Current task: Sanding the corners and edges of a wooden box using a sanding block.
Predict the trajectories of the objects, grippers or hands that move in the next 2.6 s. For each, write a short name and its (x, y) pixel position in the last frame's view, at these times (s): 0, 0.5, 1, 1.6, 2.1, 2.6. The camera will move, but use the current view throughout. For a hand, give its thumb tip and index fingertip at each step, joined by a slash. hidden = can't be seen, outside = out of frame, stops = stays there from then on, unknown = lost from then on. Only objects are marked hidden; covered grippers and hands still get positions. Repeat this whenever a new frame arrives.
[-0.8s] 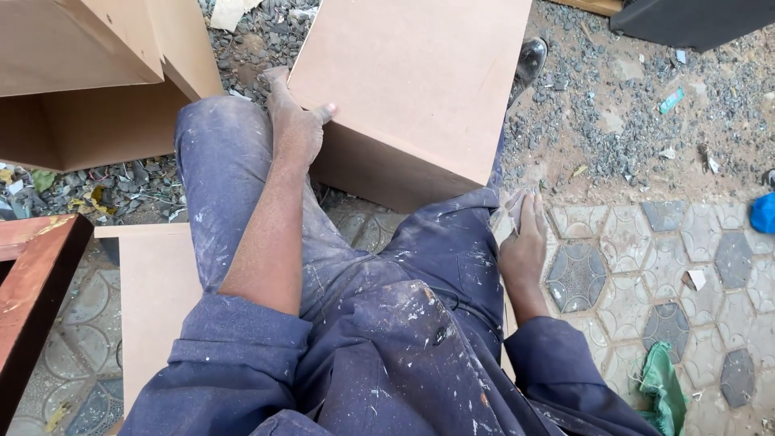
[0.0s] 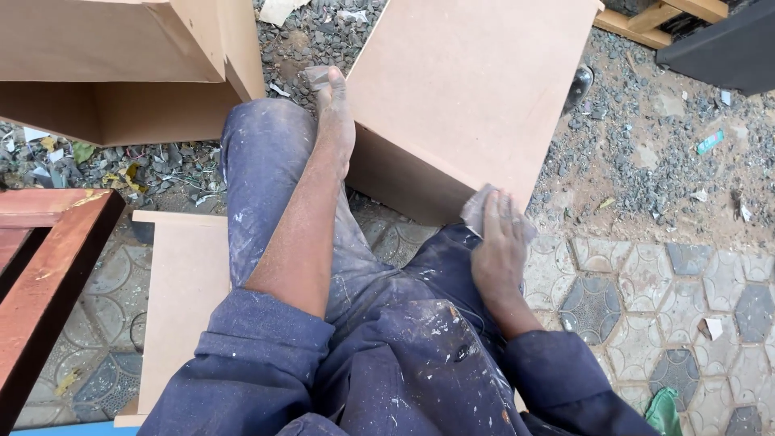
light wooden box: (466, 99) (466, 101) (466, 87) (461, 79) (465, 81) (466, 85)
gray sanding block: (486, 212) (453, 192) (381, 190) (479, 167) (393, 127) (376, 115)
left hand: (330, 74)/(341, 81) (334, 72)/(346, 82) (318, 64)/(348, 80) (316, 64)/(341, 80) (322, 69)/(345, 84) (334, 87)/(350, 92)
right hand: (494, 236)/(495, 194) (462, 206)/(452, 163) (393, 204)/(378, 171) (487, 181)/(498, 126) (370, 139)/(401, 120) (352, 128)/(388, 104)

